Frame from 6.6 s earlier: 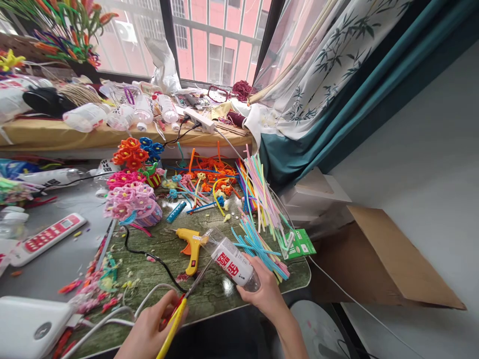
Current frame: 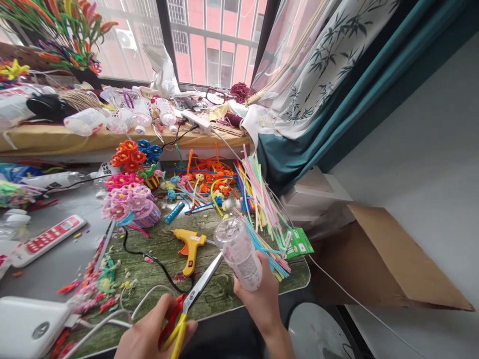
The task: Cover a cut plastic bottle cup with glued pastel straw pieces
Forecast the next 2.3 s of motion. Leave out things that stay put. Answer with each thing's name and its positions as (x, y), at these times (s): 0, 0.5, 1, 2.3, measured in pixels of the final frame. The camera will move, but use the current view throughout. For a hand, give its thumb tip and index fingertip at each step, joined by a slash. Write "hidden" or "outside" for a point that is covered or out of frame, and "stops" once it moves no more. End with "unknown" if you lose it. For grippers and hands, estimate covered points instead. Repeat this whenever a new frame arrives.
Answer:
clear plastic bottle with white and red label: (239, 253) (232, 258) (235, 251) (220, 262)
scissors with red and yellow handles: hidden (172, 304) (164, 298) (156, 294)
right hand: (241, 278)/(251, 254) (246, 284)/(256, 263) (236, 285)/(247, 256) (227, 286)/(240, 260)

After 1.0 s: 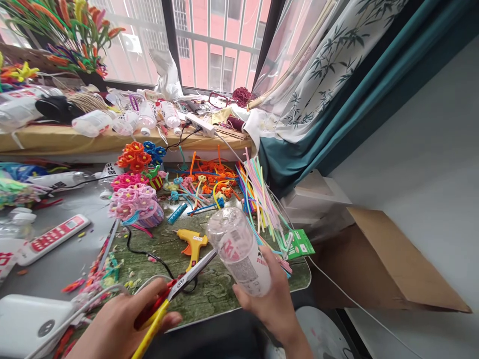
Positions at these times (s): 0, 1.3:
clear plastic bottle with white and red label: (239, 250) (224, 261)
left hand: (181, 312)/(163, 312) (172, 308)/(152, 315)

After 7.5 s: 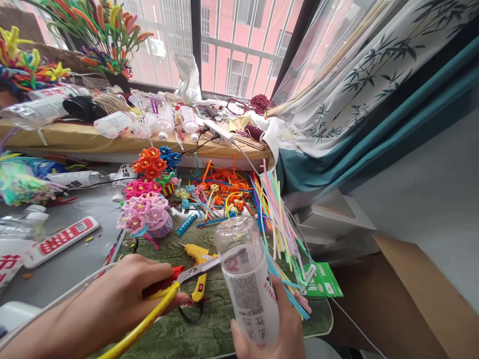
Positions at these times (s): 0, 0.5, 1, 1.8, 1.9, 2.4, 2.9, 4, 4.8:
clear plastic bottle with white and red label: (248, 280) (241, 229) (239, 225) (223, 192) (221, 192) (221, 194) (229, 186) stops
scissors with red and yellow handles: (180, 279) (197, 236) (195, 239) (200, 231) (199, 230) (193, 234) (190, 224) (179, 186) (175, 191)
left hand: (183, 296)/(151, 309) (206, 238)/(186, 247) (207, 237)/(188, 254) (202, 240)/(186, 259) (202, 240)/(186, 259) (198, 245)/(185, 263) (189, 234)/(181, 249) (187, 188)/(165, 198) (187, 195)/(165, 207)
right hand: (241, 321)/(254, 284) (238, 257)/(247, 236) (239, 255)/(247, 231) (239, 212)/(239, 190) (238, 209)/(236, 188) (239, 210)/(235, 188) (242, 204)/(246, 181) (217, 205)/(230, 188) (217, 209)/(224, 197)

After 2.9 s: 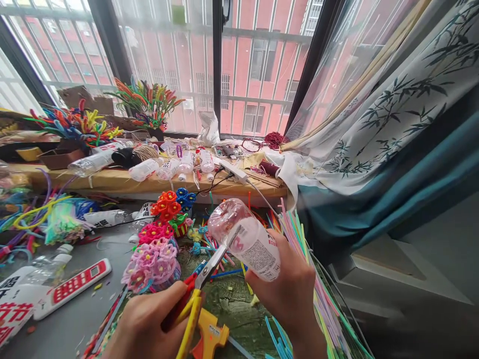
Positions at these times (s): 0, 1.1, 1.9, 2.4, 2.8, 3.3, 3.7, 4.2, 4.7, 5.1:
clear plastic bottle with white and red label: (244, 238) (246, 232) (245, 235) (246, 232) (244, 241) (254, 254) (259, 259) (260, 260) (260, 260) (256, 259)
scissors with red and yellow handles: (198, 286) (190, 238) (186, 245) (186, 243) (180, 246) (181, 256) (181, 259) (180, 262) stops
left hand: (195, 304)/(184, 324) (198, 242)/(175, 252) (197, 251)/(173, 263) (195, 254)/(164, 260) (196, 257)/(163, 258) (191, 264)/(164, 268) unknown
right hand: (259, 264)/(262, 234) (229, 266)/(245, 241) (229, 272)/(238, 253) (233, 260)/(252, 236) (226, 281)/(241, 254) (237, 292)/(253, 265) (244, 295)/(260, 267) (246, 297)/(260, 265) (245, 293)/(261, 265) (240, 295)/(257, 267)

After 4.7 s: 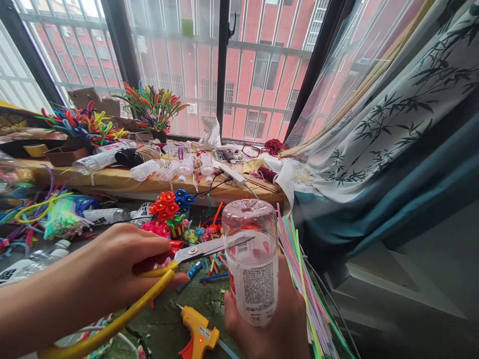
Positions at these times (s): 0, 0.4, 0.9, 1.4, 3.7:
left hand: (187, 275)/(144, 283) (180, 272)/(141, 284) (176, 266)/(141, 283) (185, 274)/(144, 271) (180, 274)/(144, 285)
right hand: (235, 291)/(252, 265) (230, 292)/(248, 266) (230, 293)/(246, 266) (237, 300)/(248, 268) (237, 298)/(245, 261)

